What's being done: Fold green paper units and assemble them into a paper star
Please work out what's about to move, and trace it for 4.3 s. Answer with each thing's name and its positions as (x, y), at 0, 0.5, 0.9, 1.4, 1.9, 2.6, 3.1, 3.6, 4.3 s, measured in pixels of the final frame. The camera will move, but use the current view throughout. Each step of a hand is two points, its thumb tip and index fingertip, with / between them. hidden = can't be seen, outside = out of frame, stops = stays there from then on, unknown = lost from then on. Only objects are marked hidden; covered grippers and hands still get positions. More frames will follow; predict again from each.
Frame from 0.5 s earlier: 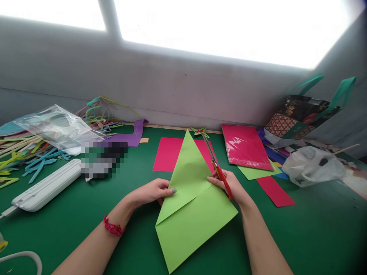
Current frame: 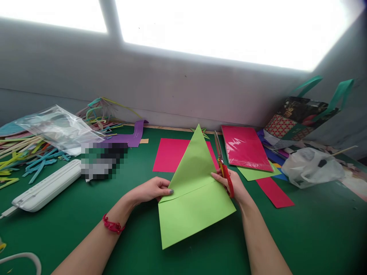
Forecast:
light green paper sheet: (195, 192) (193, 204) (190, 210) (184, 188) (174, 130) (190, 147) (166, 123) (163, 117) (171, 121)
scissors with red and yellow handles: (222, 165) (217, 170) (210, 175) (222, 170) (238, 163) (222, 168) (205, 179) (201, 182) (202, 182)
left hand: (175, 192)/(171, 198) (177, 192)/(182, 192) (176, 205)/(180, 207) (170, 186)/(172, 186) (175, 143)/(176, 143) (174, 149)/(179, 143) (172, 138)/(172, 139) (171, 133)/(172, 136) (175, 137)/(177, 139)
right hand: (212, 174)/(216, 176) (209, 182)/(214, 181) (205, 188)/(208, 185) (216, 170)/(217, 183) (229, 161)/(222, 171) (211, 169)/(213, 177) (208, 176)/(196, 193) (199, 181)/(197, 198) (198, 181)/(197, 198)

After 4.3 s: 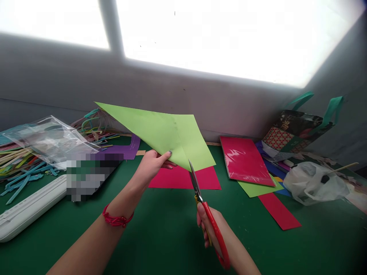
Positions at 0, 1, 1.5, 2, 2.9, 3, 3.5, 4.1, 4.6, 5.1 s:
light green paper sheet: (169, 136) (169, 138) (170, 138) (169, 137) (177, 140) (177, 140) (177, 140) (178, 142) stops
left hand: (173, 152)/(175, 154) (174, 153)/(175, 154) (173, 153)/(175, 155) (173, 153)/(174, 154) (182, 157)/(183, 158) (182, 157)/(183, 158) (181, 157)/(182, 158) (182, 158)/(183, 159) (187, 163)/(188, 163) (188, 162)/(188, 163)

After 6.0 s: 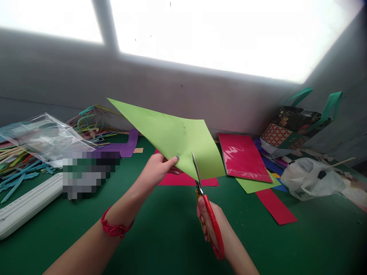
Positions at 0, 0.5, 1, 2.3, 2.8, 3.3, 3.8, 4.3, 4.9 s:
light green paper sheet: (175, 139) (175, 139) (174, 139) (180, 144) (179, 145) (183, 148) (184, 149) (183, 149) (186, 152)
left hand: (182, 157)/(183, 157) (182, 157)/(184, 157) (181, 157)/(183, 157) (187, 163)/(188, 164) (187, 163)/(189, 164) (191, 167)/(193, 169) (192, 168)/(194, 173) (192, 168)/(194, 171) (174, 150)/(180, 150)
right hand: (197, 194)/(199, 214) (197, 195)/(199, 215) (195, 194)/(199, 215) (200, 191)/(201, 212) (198, 192)/(200, 212) (198, 192)/(198, 207) stops

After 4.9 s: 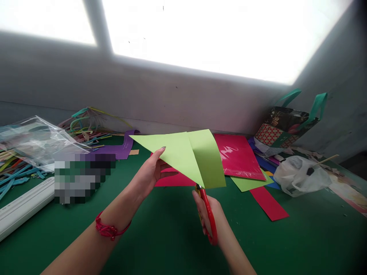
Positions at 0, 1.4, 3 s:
scissors with red and yellow handles: (201, 189) (205, 192) (208, 195)
left hand: (168, 150)/(175, 151) (179, 160)/(176, 171) (183, 166)/(183, 174)

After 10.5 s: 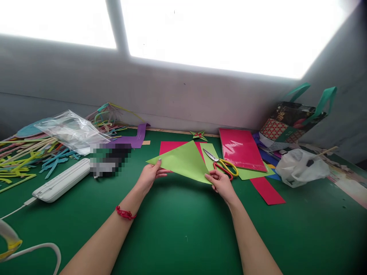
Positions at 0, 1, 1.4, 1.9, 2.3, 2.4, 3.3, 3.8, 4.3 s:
light green paper sheet: (183, 161) (187, 164) (186, 162) (187, 168) (187, 161) (185, 158) (183, 174) (183, 182) (182, 182)
left hand: (164, 160)/(166, 168) (166, 170)/(166, 165) (162, 171)/(162, 172) (161, 170)/(165, 173) (164, 169)/(164, 172) (164, 173)/(166, 169) (179, 176)/(180, 165) (182, 182)/(183, 169) (174, 177)/(176, 168)
right hand: (207, 175)/(209, 175) (213, 171)/(213, 168) (210, 175)/(210, 167) (210, 174)/(209, 165) (210, 173)/(210, 165) (210, 173)/(212, 162) (197, 193)/(192, 190) (194, 175)/(189, 167) (188, 176)/(191, 166)

